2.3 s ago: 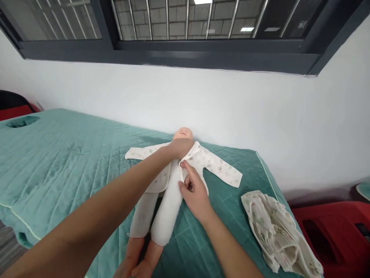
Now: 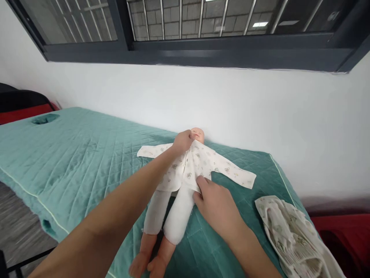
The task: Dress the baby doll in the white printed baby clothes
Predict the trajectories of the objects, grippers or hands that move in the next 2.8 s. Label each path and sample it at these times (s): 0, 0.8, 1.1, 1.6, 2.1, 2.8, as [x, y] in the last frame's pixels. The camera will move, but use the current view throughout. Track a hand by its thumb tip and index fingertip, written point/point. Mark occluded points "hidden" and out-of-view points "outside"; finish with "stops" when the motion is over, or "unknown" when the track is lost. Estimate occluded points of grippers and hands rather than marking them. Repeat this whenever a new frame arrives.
white printed baby shirt: [192, 166] [176, 164] [184, 166] [185, 167] [185, 169] [181, 167]
left hand: [191, 140]/[190, 140] [153, 178]/[157, 178] [157, 189]/[163, 177] [158, 187]/[161, 175] [150, 187]/[150, 187] [151, 189]/[150, 190]
right hand: [200, 192]/[197, 194] [186, 195]/[182, 182] [202, 202]/[210, 186] [206, 197]/[207, 186] [213, 207]/[213, 194] [196, 196]/[188, 180]

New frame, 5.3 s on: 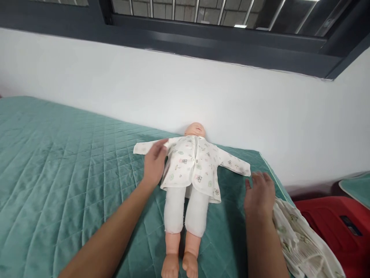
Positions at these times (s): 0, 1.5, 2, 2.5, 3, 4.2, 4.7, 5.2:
white printed baby pants: [301, 243] [301, 243] [300, 270] hidden hidden hidden hidden hidden
left hand: [164, 147]/[166, 139] [135, 172]/[135, 170] [155, 206]/[161, 198] unknown
right hand: [252, 171]/[253, 165] [284, 240]/[277, 220] [284, 233]/[282, 232] unknown

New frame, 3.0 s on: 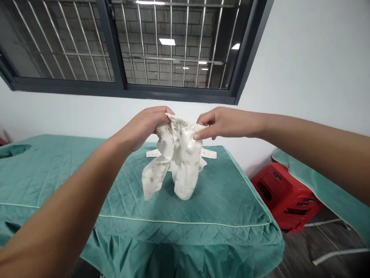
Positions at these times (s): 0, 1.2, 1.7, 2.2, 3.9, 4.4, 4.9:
white printed baby pants: [178, 153] [177, 155] [174, 163] [176, 168] [182, 183] [183, 174] [183, 167]
left hand: [168, 120]/[173, 122] [179, 158]/[184, 156] [179, 153]/[182, 153] [180, 153]/[183, 150] [187, 180]/[192, 177] [190, 167]/[191, 166] [186, 156]/[183, 157]
right hand: [198, 125]/[206, 123] [193, 130]/[191, 135] [176, 152]/[176, 154] [181, 166]/[178, 169] [196, 178]/[191, 175] [198, 167]/[195, 167] [195, 157]/[195, 158]

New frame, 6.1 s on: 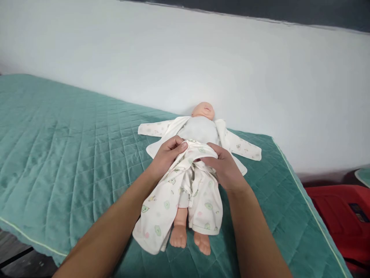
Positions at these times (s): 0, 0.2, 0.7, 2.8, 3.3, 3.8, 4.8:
white printed baby pants: [184, 189] [186, 190] [183, 190] [188, 201] [189, 229] [188, 233] [187, 221]
left hand: [189, 143]/[182, 151] [190, 142]/[184, 150] [187, 139]/[181, 152] [176, 175]/[178, 176] [162, 247]/[167, 209] [162, 265]/[157, 242] [176, 240]/[170, 206]
right hand: [198, 158]/[198, 157] [195, 160]/[192, 150] [188, 160]/[185, 156] [187, 173]/[181, 167] [186, 183]/[184, 186] [185, 192]/[186, 191] [189, 186]/[189, 189]

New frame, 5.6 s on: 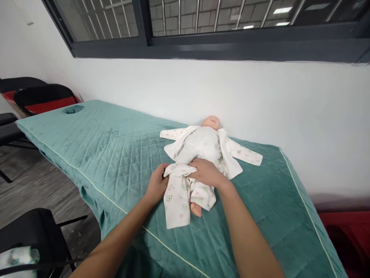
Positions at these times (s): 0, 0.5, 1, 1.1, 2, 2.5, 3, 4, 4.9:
white printed baby pants: [184, 192] [182, 187] [182, 187] [182, 187] [184, 186] [186, 178] [187, 177] [191, 175] [191, 175]
left hand: [172, 174]/[173, 169] [173, 167]/[175, 163] [174, 167]/[175, 163] [174, 167]/[175, 163] [173, 166]/[176, 162] [179, 156]/[181, 154] [181, 153]/[183, 150] stops
right hand: [184, 172]/[189, 176] [184, 172]/[188, 174] [184, 171]/[189, 174] [184, 170]/[188, 173] [187, 166]/[188, 170] [191, 162]/[189, 165] [191, 159]/[190, 163] [204, 148]/[201, 152] [206, 159]/[206, 161]

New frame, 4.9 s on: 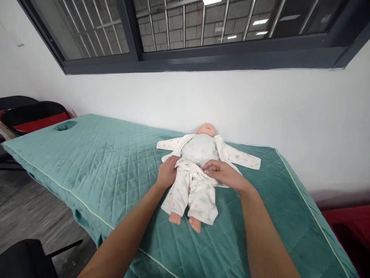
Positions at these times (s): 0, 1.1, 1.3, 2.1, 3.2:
left hand: [179, 165]/[181, 161] [178, 165]/[181, 160] [178, 165]/[181, 159] [177, 164]/[181, 159] [188, 144]/[185, 147]
right hand: [205, 170]/[205, 172] [208, 158]/[208, 157] [209, 158]/[208, 156] [208, 158]/[208, 157] [219, 152]/[219, 159]

